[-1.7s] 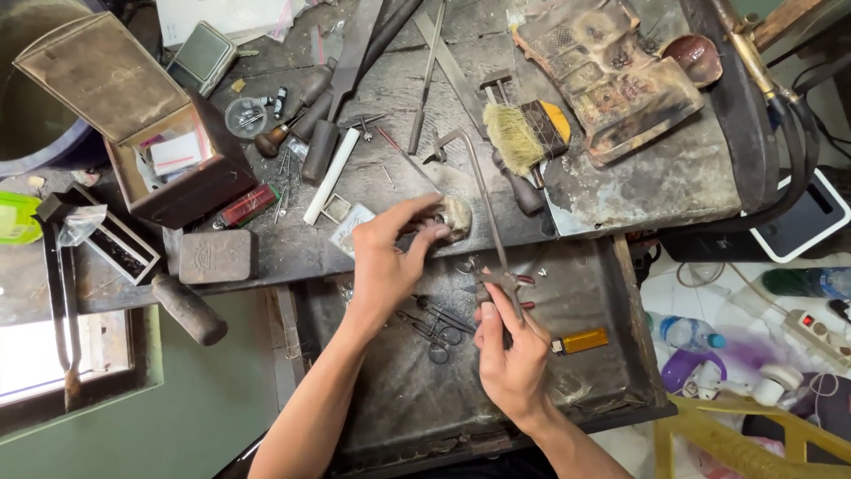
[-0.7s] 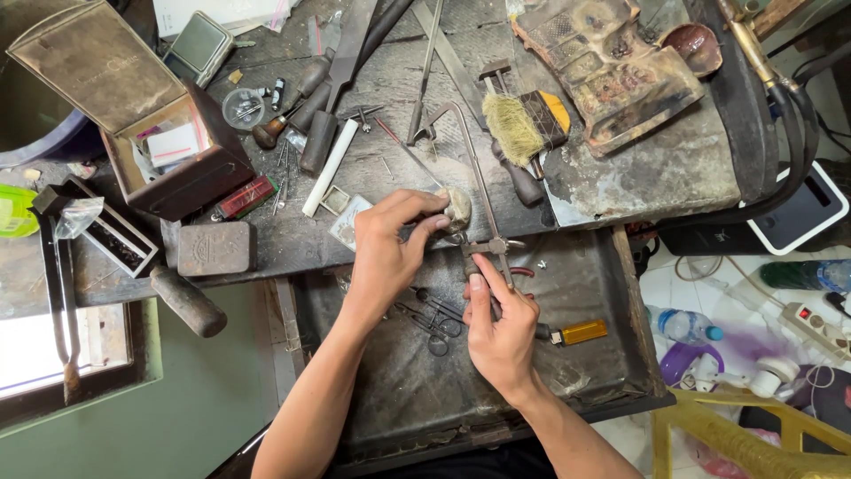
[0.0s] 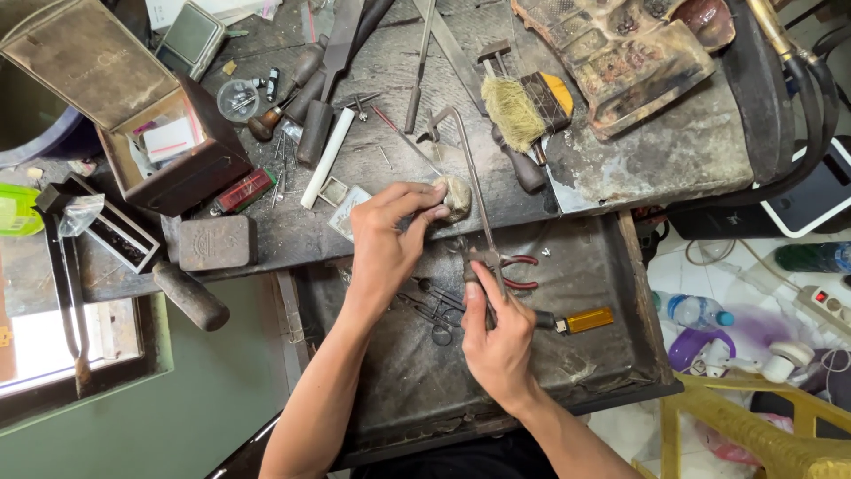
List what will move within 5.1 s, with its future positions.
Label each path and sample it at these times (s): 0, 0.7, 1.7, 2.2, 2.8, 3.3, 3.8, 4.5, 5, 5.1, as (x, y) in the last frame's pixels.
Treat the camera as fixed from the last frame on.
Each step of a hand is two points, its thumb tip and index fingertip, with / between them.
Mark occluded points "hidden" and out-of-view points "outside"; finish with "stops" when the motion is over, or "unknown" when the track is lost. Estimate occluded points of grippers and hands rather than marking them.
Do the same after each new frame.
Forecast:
jeweler's saw with metal frame: (480, 204) (495, 196) (481, 187) (477, 192) (447, 203) (453, 201) (458, 201) (511, 224) (500, 195) (499, 195)
right hand: (470, 290)/(471, 266) (488, 280)/(487, 260) (477, 271)/(474, 251) (476, 273)/(473, 251) (471, 277)/(469, 248) (470, 267)/(467, 238) (472, 273)/(471, 252) (487, 308)/(486, 282) (480, 275)/(476, 249) (480, 275)/(476, 249)

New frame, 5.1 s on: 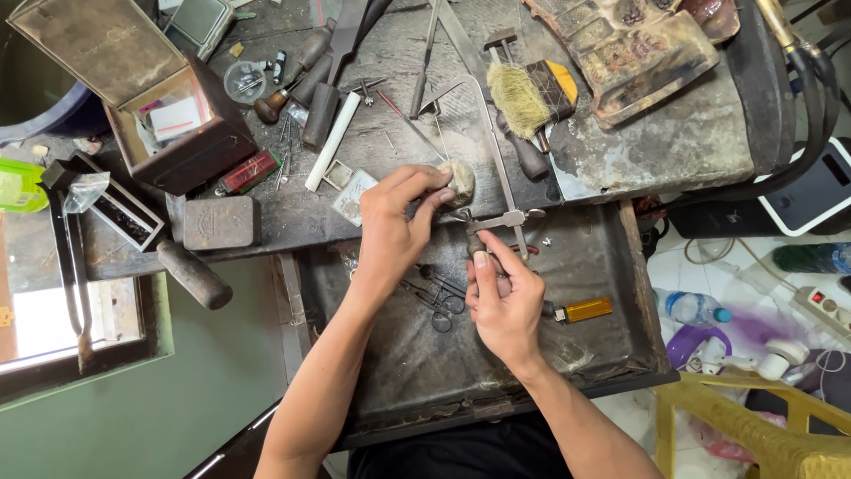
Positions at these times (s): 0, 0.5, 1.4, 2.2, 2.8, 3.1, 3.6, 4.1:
jeweler's saw with metal frame: (503, 180) (506, 179) (498, 183) (498, 201) (510, 190) (503, 174) (497, 175) (498, 229)
right hand: (481, 259)/(479, 234) (484, 259)/(481, 233) (481, 266)/(478, 244) (483, 279)/(481, 258) (492, 274)/(490, 249) (485, 256)/(483, 232) (481, 258)/(478, 233) (477, 312)/(482, 286)

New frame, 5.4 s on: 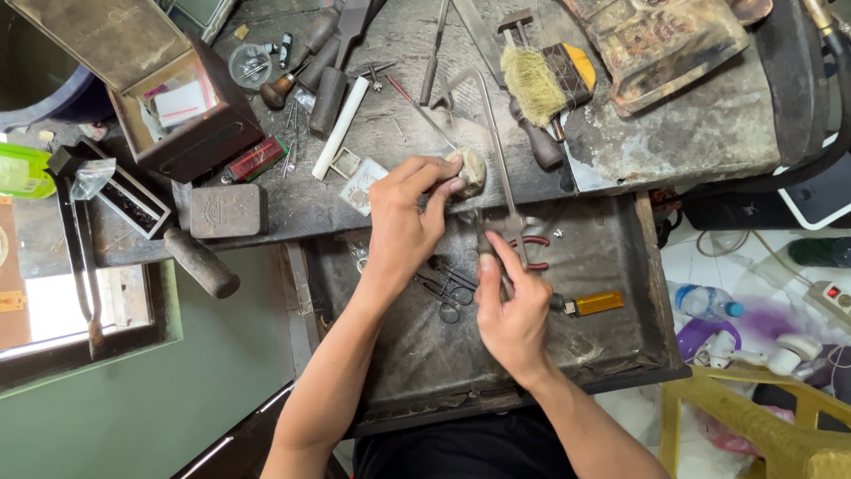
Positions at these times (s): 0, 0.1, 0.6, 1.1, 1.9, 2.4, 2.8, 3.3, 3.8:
jeweler's saw with metal frame: (504, 180) (505, 201) (510, 178) (502, 163) (513, 216) (505, 170) (503, 166) (514, 214) (504, 165)
right hand: (489, 263)/(486, 238) (487, 281)/(487, 258) (498, 265)/(496, 242) (494, 252)/(490, 227) (492, 298)/(498, 273) (495, 258)/(493, 234) (494, 256)/(491, 231) (487, 300)/(494, 276) (492, 254)/(490, 229)

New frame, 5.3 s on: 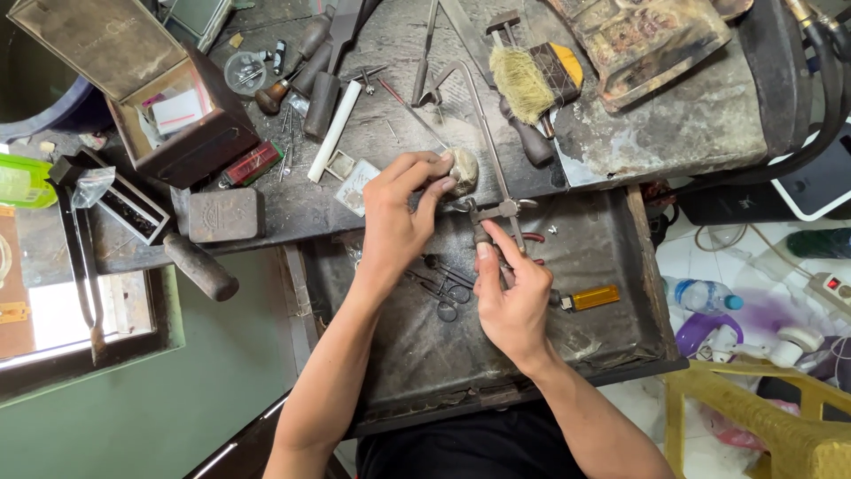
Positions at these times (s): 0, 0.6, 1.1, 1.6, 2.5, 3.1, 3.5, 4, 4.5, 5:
jeweler's saw with metal frame: (496, 162) (495, 176) (516, 183) (496, 158) (505, 206) (491, 164) (492, 160) (489, 183) (513, 182) (498, 160)
right hand: (487, 251)/(484, 228) (482, 260)/(480, 237) (495, 272)/(496, 249) (486, 246)/(484, 221) (483, 291)/(487, 268) (490, 254)/(485, 230) (493, 252)/(487, 228) (493, 273)/(487, 249) (499, 270)/(498, 244) (489, 250)/(486, 225)

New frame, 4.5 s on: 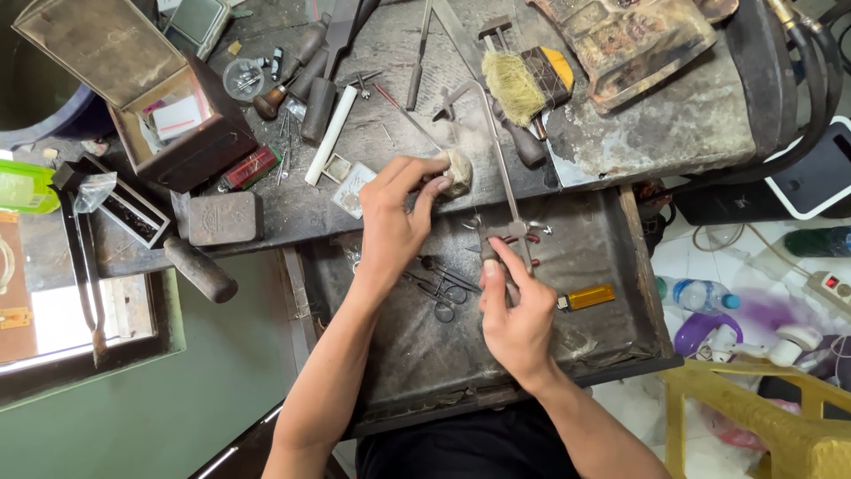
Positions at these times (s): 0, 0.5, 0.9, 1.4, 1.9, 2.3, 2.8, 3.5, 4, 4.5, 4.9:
jeweler's saw with metal frame: (507, 182) (492, 161) (492, 183) (501, 179) (487, 164) (491, 219) (492, 168) (488, 188) (491, 225) (540, 100) (517, 108)
wide silver ring: hidden hidden hidden hidden hidden hidden hidden hidden hidden (437, 191) (450, 208)
left hand: (449, 175)/(450, 165) (449, 177)/(449, 174) (449, 175)/(447, 172) (447, 175)/(447, 173) (447, 174)/(447, 174) (447, 174)/(447, 173) (446, 173)/(447, 167) (446, 171)/(447, 168) (445, 174)/(446, 170) (432, 196)/(427, 169) (445, 217)/(440, 195)
right hand: (494, 269)/(493, 243) (484, 249)/(481, 224) (481, 268)/(478, 244) (486, 268)/(485, 243) (480, 251)/(478, 226) (474, 295)/(475, 274) (484, 253)/(483, 228) (476, 271)/(477, 249) (470, 302)/(470, 281) (473, 212)/(488, 180) (456, 215)/(473, 182)

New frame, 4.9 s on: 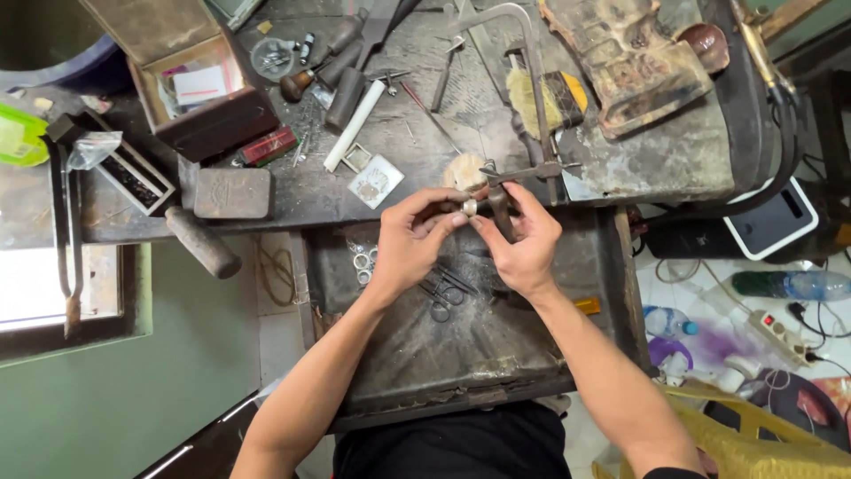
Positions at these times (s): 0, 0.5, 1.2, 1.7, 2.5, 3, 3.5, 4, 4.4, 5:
jeweler's saw with metal frame: (544, 120) (549, 125) (549, 128) (585, 123) (539, 139) (536, 142) (535, 133) (522, 151) (504, 160) (471, 172)
wide silver ring: (469, 206) (472, 208) (474, 213) (471, 208) (423, 182) stops
white candle stick: (354, 125) (354, 125) (354, 125) (354, 125) (354, 125) (354, 125) (354, 125) (354, 125) (359, 124) (426, 153)
left hand: (466, 213)/(464, 192) (468, 216)/(458, 175) (471, 221)/(459, 172) (466, 215)/(466, 188) (467, 223)/(485, 202) (461, 218)/(468, 200) (450, 207)/(454, 194) (352, 158)/(336, 134) (339, 161)/(329, 152) (403, 180)/(392, 183)
right hand: (474, 214)/(493, 184) (477, 217)/(501, 183) (476, 221)/(500, 186) (487, 222)/(530, 182) (470, 223)/(503, 197) (481, 227)/(503, 198) (482, 222)/(504, 201) (482, 226)/(498, 203) (481, 226)/(491, 205) (469, 233)/(478, 219)

